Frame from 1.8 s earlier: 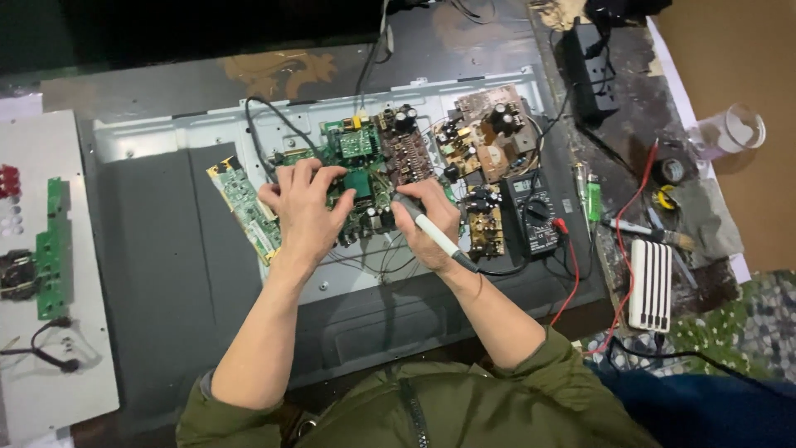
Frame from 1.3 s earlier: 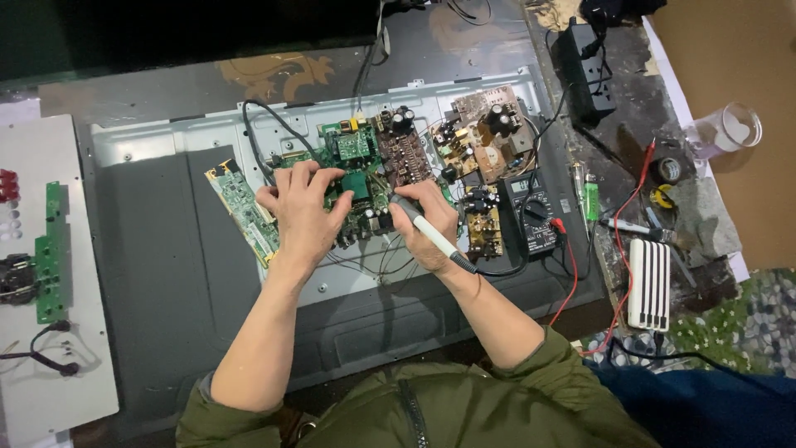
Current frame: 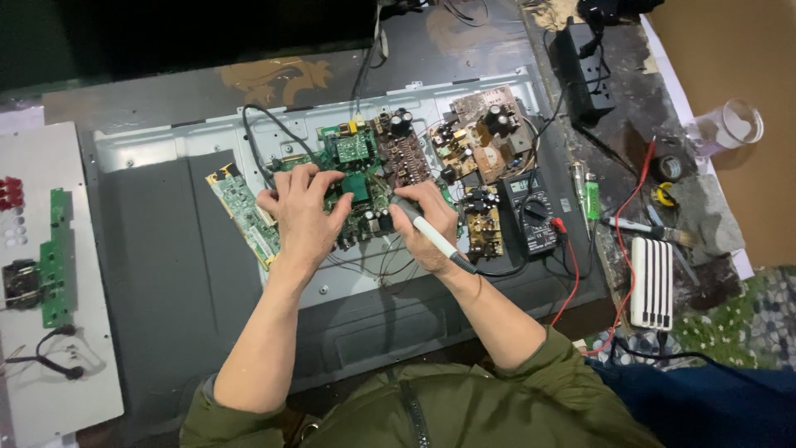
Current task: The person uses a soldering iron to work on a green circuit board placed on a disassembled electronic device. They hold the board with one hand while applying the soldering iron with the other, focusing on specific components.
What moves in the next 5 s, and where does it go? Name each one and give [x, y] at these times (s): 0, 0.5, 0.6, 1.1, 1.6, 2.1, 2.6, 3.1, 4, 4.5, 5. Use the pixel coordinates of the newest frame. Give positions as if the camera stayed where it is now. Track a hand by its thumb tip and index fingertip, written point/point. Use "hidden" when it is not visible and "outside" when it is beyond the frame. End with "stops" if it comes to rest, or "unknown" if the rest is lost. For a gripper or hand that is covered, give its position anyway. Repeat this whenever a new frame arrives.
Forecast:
right hand: [392, 202]/[396, 192] [392, 202]/[394, 194] [391, 201]/[394, 195] [388, 202]/[391, 195] [390, 199]/[394, 194] [389, 199]/[390, 191] [387, 193]/[390, 188] [386, 189]/[391, 183] [400, 187]/[401, 185] [396, 188]/[398, 187] [386, 189]/[390, 182]

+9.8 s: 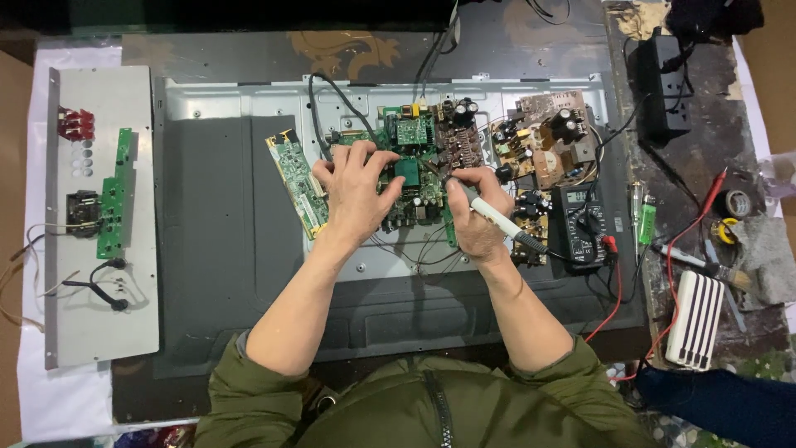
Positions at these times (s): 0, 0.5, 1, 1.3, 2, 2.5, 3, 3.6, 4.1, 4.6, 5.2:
white and grey soldering iron: [483, 208] [484, 207] [484, 207] [491, 208] [500, 218] [493, 219] [498, 218] [495, 222] [488, 224] stops
left hand: [399, 176]/[393, 160] [399, 176]/[392, 160] [400, 176]/[393, 159] [397, 170]/[391, 153] [399, 199]/[392, 158] [404, 193]/[392, 160] [401, 187]/[392, 162] [400, 186]/[391, 162] [400, 186]/[391, 161] [397, 186]/[390, 163] [392, 184]/[391, 163]
right hand: [456, 178]/[456, 178] [456, 176]/[457, 178] [456, 177]/[457, 176] [461, 179]/[460, 178] [464, 188]/[465, 190] [453, 189]/[456, 190] [464, 187]/[463, 192] [460, 190]/[460, 192] [453, 192]/[454, 199] [449, 194]/[450, 199] [443, 196]/[446, 197]

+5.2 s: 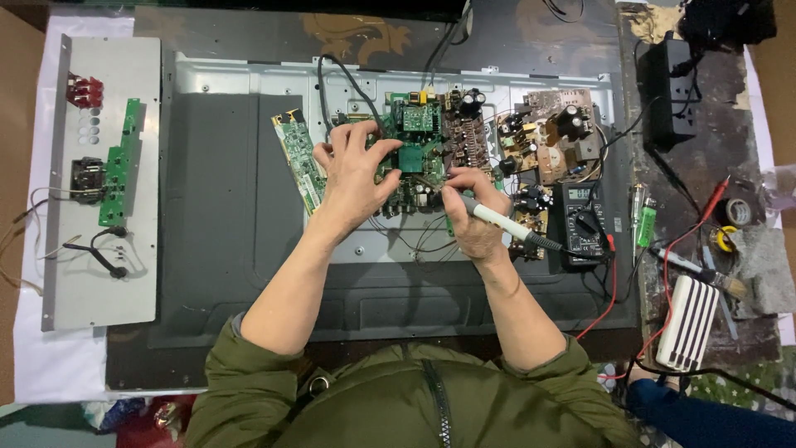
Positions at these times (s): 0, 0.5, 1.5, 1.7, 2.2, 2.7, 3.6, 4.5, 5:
left hand: [395, 170]/[395, 148] [396, 171]/[392, 158] [404, 186]/[394, 187] [404, 185]/[394, 184] [403, 183]/[394, 183] [404, 184]/[395, 183] [402, 179]/[392, 179] [397, 176]/[389, 175] [402, 182]/[394, 185]
right hand: [445, 183]/[448, 185] [456, 182]/[455, 189] [460, 176]/[461, 180] [463, 174]/[462, 179] [467, 176]/[465, 181] [456, 180]/[457, 184] stops

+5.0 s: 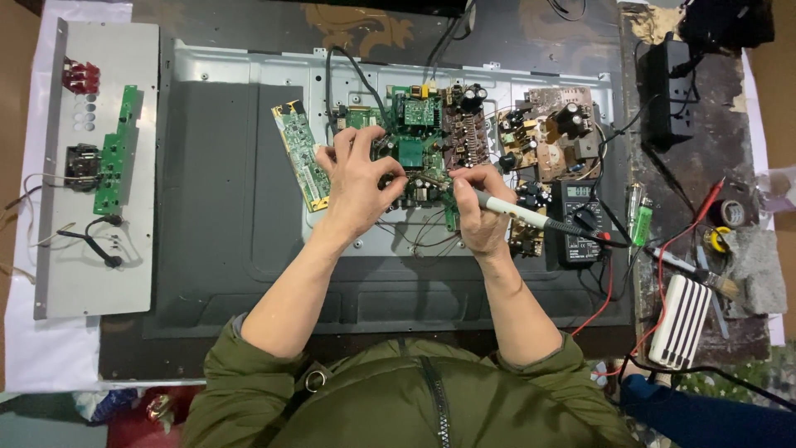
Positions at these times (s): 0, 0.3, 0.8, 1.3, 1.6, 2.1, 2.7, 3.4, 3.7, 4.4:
white and grey soldering iron: [500, 205] [496, 208] [500, 212] [495, 210] [485, 206] [480, 208] [481, 208] [485, 211] [485, 214] [481, 217]
left hand: [403, 176]/[394, 178] [403, 178]/[396, 178] [404, 178]/[396, 178] [405, 177]/[396, 176] [395, 162]/[388, 153] [370, 154]/[362, 131] [367, 155]/[362, 134] [354, 153]/[360, 136] stops

